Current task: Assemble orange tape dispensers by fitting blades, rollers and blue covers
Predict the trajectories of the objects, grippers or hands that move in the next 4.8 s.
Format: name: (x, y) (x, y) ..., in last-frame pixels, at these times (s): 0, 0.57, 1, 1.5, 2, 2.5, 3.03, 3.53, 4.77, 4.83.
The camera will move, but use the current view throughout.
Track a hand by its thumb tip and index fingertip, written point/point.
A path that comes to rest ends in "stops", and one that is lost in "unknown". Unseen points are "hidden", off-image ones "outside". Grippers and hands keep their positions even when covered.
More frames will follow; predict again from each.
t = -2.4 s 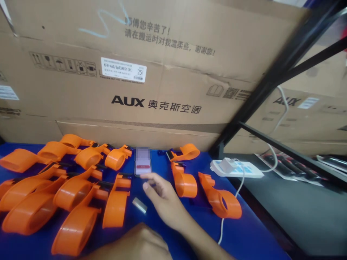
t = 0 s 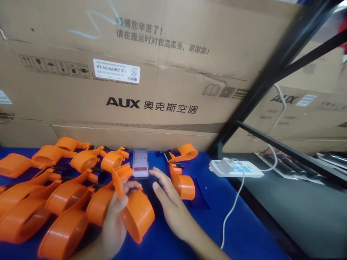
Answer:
orange tape dispenser: (134, 207) (126, 229) (132, 226) (144, 224) (135, 225) (134, 225) (138, 221) (136, 217) (139, 213) (140, 213)
metal cutter blade: hidden hidden (152, 181) (154, 174) (159, 174) (154, 177) (150, 176) (145, 174) (140, 177) (140, 176)
black roller: (158, 187) (158, 187) (158, 187) (158, 187) (158, 187) hidden hidden hidden (157, 177) (150, 179)
left hand: (126, 192)/(132, 181) (122, 197)/(144, 193) (131, 196)/(145, 211) (139, 191)/(146, 198) (133, 186)/(147, 199) (133, 186)/(146, 190) (134, 183)/(144, 186) (132, 181)/(141, 191) (139, 181)/(142, 179) (140, 181)/(142, 179)
right hand: (155, 182)/(150, 171) (140, 211)/(137, 199) (155, 183)/(152, 187) (156, 179)/(153, 171) (165, 171)/(163, 174) (159, 173)/(158, 179) (155, 175)/(151, 177) (159, 178)/(152, 172) (158, 184)/(154, 168) (156, 187)/(151, 173)

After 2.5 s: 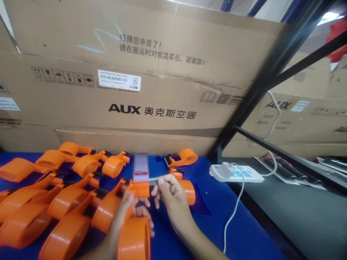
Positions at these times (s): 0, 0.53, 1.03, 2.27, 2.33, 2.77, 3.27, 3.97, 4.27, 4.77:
orange tape dispenser: (135, 230) (138, 226) (137, 221) (140, 218) (140, 217) (141, 220) (140, 224) (139, 233) stops
metal cutter blade: (155, 181) (150, 180) (146, 178) (141, 181) (140, 181) (141, 182) (141, 184) (143, 189) stops
black roller: hidden hidden hidden (157, 181) (151, 183) (145, 188) (141, 191) (145, 194) stops
left hand: (134, 191)/(147, 195) (135, 187)/(144, 191) (132, 185)/(141, 196) (140, 185)/(143, 184) (141, 185)/(143, 184) (140, 188)/(143, 189) (145, 193)/(147, 189) (144, 188)/(146, 188) (141, 188)/(144, 192) (143, 188)/(143, 195)
right hand: (159, 177)/(159, 183) (156, 180)/(151, 182) (159, 182)/(152, 177) (158, 188)/(155, 173) (157, 191)/(151, 177) (156, 193)/(146, 184) (153, 197)/(142, 191) (156, 169)/(155, 163) (150, 157)/(153, 153) (159, 171)/(154, 163)

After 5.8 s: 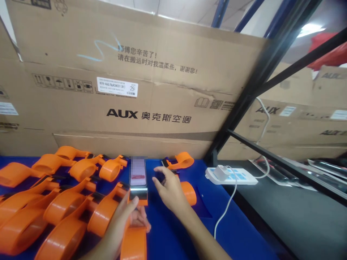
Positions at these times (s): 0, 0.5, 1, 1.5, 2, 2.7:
metal cutter blade: (139, 189) (136, 189) (132, 187) stops
black roller: (139, 195) (136, 195) (132, 192) stops
small blue plastic cover: (159, 176) (152, 187) (146, 191) (142, 193) stops
left hand: (141, 192)/(140, 192) (141, 198)/(141, 199) (137, 196)/(136, 192) (137, 193)/(132, 182) (136, 195)/(135, 184) (138, 196)/(134, 184)
right hand: (156, 177)/(154, 171) (152, 189)/(148, 175) (151, 193)/(148, 191) (149, 197)/(146, 196) (147, 198)/(146, 204) (147, 201)/(140, 192)

